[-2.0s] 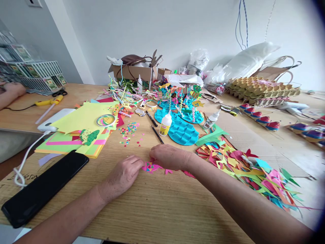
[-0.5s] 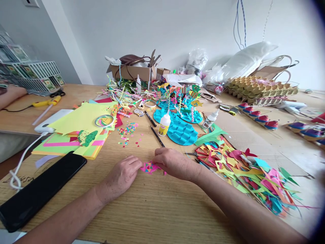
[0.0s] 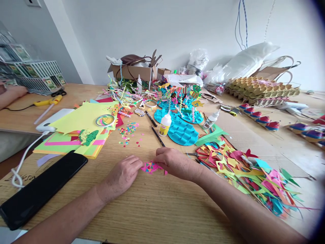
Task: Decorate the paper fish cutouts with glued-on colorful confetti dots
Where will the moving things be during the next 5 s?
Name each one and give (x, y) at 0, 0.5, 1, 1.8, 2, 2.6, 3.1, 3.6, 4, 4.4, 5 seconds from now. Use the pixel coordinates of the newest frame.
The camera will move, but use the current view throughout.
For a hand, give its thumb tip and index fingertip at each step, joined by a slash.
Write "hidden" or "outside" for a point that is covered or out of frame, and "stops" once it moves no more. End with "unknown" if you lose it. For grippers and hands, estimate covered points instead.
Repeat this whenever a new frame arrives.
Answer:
left hand: (137, 166)/(143, 171) (135, 166)/(143, 171) (136, 166)/(144, 170) (136, 166)/(144, 170) (136, 166)/(144, 170) (136, 165)/(145, 169) (137, 167)/(144, 172) (144, 161)/(156, 159) (144, 166)/(158, 159) stops
right hand: (154, 164)/(158, 169) (156, 166)/(158, 171) (157, 166)/(158, 171) (158, 167)/(157, 172) (160, 166)/(158, 172) (158, 167)/(156, 171) (161, 166)/(158, 171) (161, 168)/(158, 172) (159, 167)/(152, 169) stops

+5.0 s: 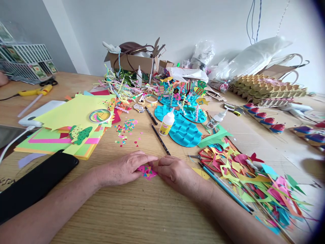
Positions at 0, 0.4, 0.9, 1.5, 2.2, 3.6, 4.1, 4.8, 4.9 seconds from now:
left hand: (142, 172)/(158, 161) (142, 172)/(158, 161) (144, 172)/(158, 163) (144, 171)/(158, 163) (143, 172)/(158, 161) (119, 129)/(121, 132) (120, 127)/(120, 131) stops
right hand: (157, 172)/(151, 173) (158, 172)/(152, 172) (158, 173)/(152, 176) (158, 172)/(152, 174) (161, 169)/(154, 171) (175, 181)/(165, 184) (176, 178)/(168, 181) stops

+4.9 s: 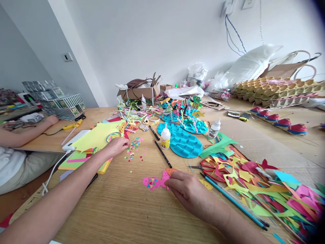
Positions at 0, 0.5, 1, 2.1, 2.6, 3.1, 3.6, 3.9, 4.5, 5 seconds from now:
right hand: (171, 185)/(165, 190) (171, 185)/(166, 191) (171, 185)/(166, 191) (172, 185)/(167, 191) (172, 186)/(168, 193) (172, 186)/(168, 193) (172, 187)/(170, 195) stops

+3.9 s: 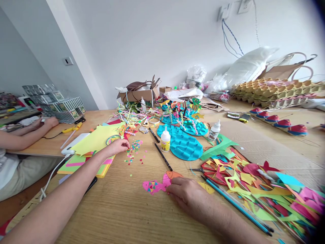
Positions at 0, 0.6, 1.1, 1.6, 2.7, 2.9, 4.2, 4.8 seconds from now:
small red paper confetti dot: hidden hidden (128, 148) (150, 165) (155, 173) (155, 173) (155, 183) (156, 183)
left hand: (128, 149)/(129, 149) (128, 148)/(128, 149) (130, 148)/(128, 150) (151, 166)/(149, 168) (150, 173)/(152, 176) (150, 173)/(152, 177) (139, 186)/(148, 189) (139, 186)/(148, 189)
right hand: (173, 192)/(171, 200) (173, 191)/(171, 199) (172, 192)/(171, 201) (166, 181)/(164, 182) (158, 174)/(157, 177) (160, 176)/(158, 178) (161, 185)/(159, 188) (161, 185)/(160, 190)

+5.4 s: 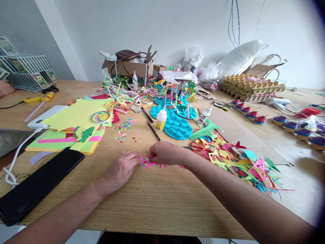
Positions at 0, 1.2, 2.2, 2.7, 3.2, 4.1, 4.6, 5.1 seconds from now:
left hand: (133, 161)/(142, 164) (133, 161)/(142, 166) (133, 161)/(142, 166) (133, 161)/(142, 166) (133, 161)/(142, 165) (135, 159)/(142, 161) (127, 129)/(128, 132) (122, 124)/(124, 127)
right hand: (156, 160)/(154, 162) (158, 164)/(153, 167) (157, 162)/(153, 165) (157, 161)/(154, 164) (157, 162)/(154, 167) (164, 164)/(157, 167) (173, 157)/(166, 158) (175, 157)/(167, 158)

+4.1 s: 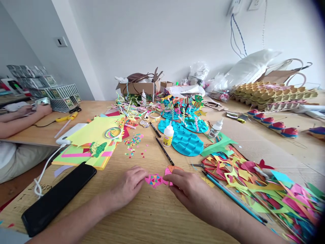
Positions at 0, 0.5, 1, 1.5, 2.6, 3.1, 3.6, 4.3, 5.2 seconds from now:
small yellow paper confetti dot: hidden hidden hidden hidden (131, 142) (155, 165) (157, 170) (156, 177) (157, 179)
left hand: (142, 176)/(149, 179) (136, 145)/(137, 147) (132, 139)/(133, 142) (130, 143)/(132, 145) (131, 143)/(130, 144) (156, 166)/(156, 165) (156, 174)/(158, 171) (152, 177)/(154, 182) (143, 179)/(147, 184)
right hand: (172, 184)/(164, 187) (181, 176)/(174, 177) (184, 177)/(175, 177) (184, 177)/(175, 178) (182, 178)/(174, 180) (172, 180)/(167, 181) (161, 176)/(159, 178) (161, 178)/(158, 182) (163, 180)/(160, 183)

